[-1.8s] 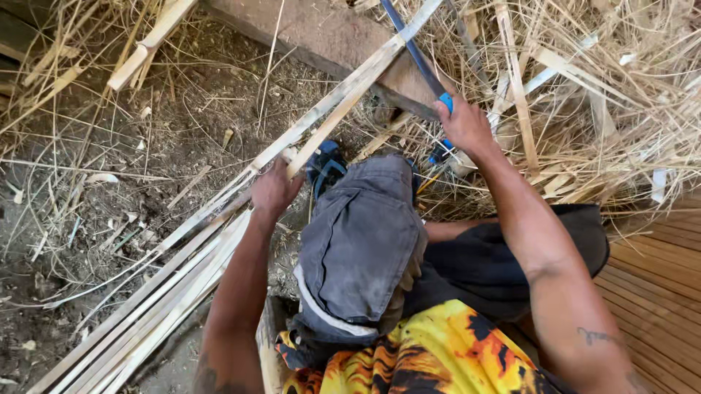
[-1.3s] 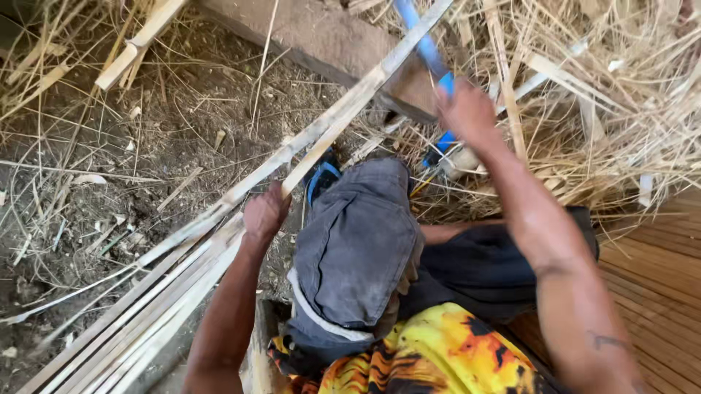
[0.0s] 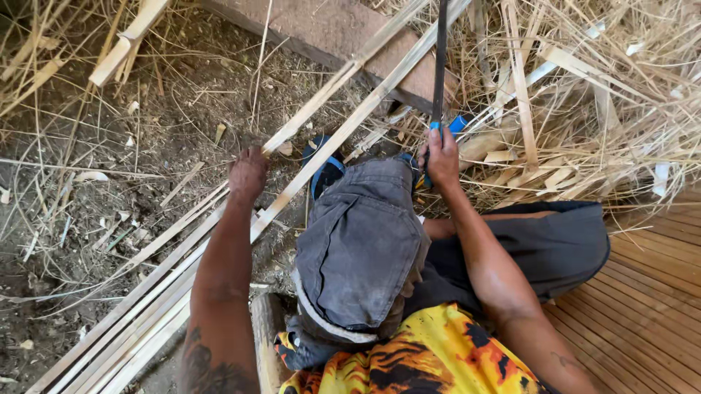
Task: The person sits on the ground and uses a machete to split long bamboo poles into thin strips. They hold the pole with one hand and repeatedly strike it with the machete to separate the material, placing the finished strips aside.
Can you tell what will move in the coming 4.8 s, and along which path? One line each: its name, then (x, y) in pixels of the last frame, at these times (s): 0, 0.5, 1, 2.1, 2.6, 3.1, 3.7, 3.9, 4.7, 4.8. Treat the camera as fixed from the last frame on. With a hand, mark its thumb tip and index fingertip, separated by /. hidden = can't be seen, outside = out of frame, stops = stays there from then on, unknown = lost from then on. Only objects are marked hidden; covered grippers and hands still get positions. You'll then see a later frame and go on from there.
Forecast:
machete with blue handle: (440, 71) (410, 72) (406, 70) (365, 59) (358, 61) (372, 85) (410, 66) (337, 100) (480, 34) (467, 33)
long bamboo strip: (329, 148) (329, 148) (329, 148) (329, 148) (329, 148) (329, 148) (319, 120) (312, 117) (301, 123) (302, 125)
frayed pale bamboo sliver: (279, 137) (324, 74) hidden (306, 54) (314, 63) (397, 1) hidden hidden hidden hidden
left hand: (268, 154)/(256, 138) (321, 91)/(312, 86) unknown
right hand: (433, 129)/(426, 134) (409, 131)/(411, 130) (407, 125)/(401, 136) (386, 112)/(392, 121) (378, 117)/(385, 125) (386, 129)/(386, 139) (419, 125)/(429, 125) (392, 151)/(398, 142) (467, 70)/(477, 81) (467, 68)/(475, 82)

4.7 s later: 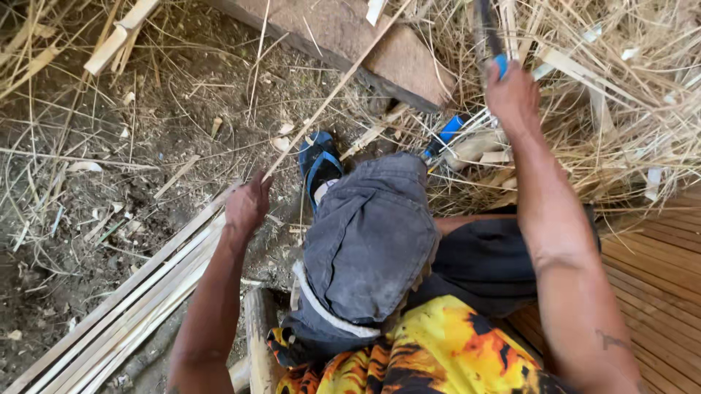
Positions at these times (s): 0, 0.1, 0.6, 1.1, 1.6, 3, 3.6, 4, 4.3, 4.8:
machete with blue handle: (492, 38) (479, 37) (367, 83) (531, 34) (383, 75) (453, 59) (431, 56) (428, 42) (393, 96) (432, 92)
long bamboo strip: (312, 120) (313, 123) (321, 121) (310, 128) (315, 127) (313, 125) (282, 162) (210, 198) (93, 110) (266, 51)
left hand: (271, 179)/(264, 175) (276, 178)/(269, 176) (294, 159)/(292, 176) (261, 198)/(261, 199) (297, 157)/(287, 157) (300, 153)/(301, 138) (302, 136)/(315, 136) (273, 132)/(251, 116) (200, 85)/(160, 49) (260, 100)/(258, 101)
right hand: (478, 73)/(487, 85) (478, 71)/(484, 86) (411, 124)/(426, 119) (509, 77)/(508, 90) (413, 134)/(431, 132) (458, 108)/(464, 120) (438, 114)/(458, 105) (449, 105)/(457, 90) (431, 150)/(433, 139) (424, 140)/(435, 138)

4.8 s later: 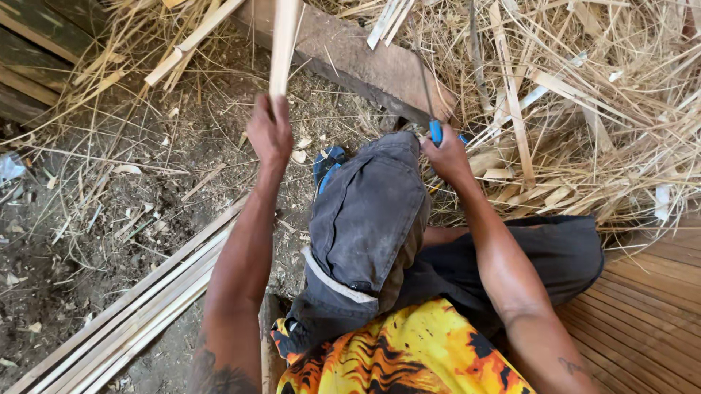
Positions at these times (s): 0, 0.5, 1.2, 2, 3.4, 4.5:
machete with blue handle: (428, 96) (417, 81) (358, 132) (367, 112) (483, 46) (413, 66)
long bamboo strip: (284, 46) (362, 80) (349, 93) (344, 99) (334, 107) (330, 110)
left hand: (277, 97)/(275, 100) (335, 124)/(329, 116) (301, 155)/(296, 166) (280, 171)/(275, 183) (264, 181)/(258, 183) (321, 124)/(310, 120)
right hand: (422, 139)/(432, 138) (426, 133)/(436, 128) (401, 150)/(416, 141) (407, 133)/(424, 129) (474, 78)/(488, 88) (429, 99)/(439, 104)

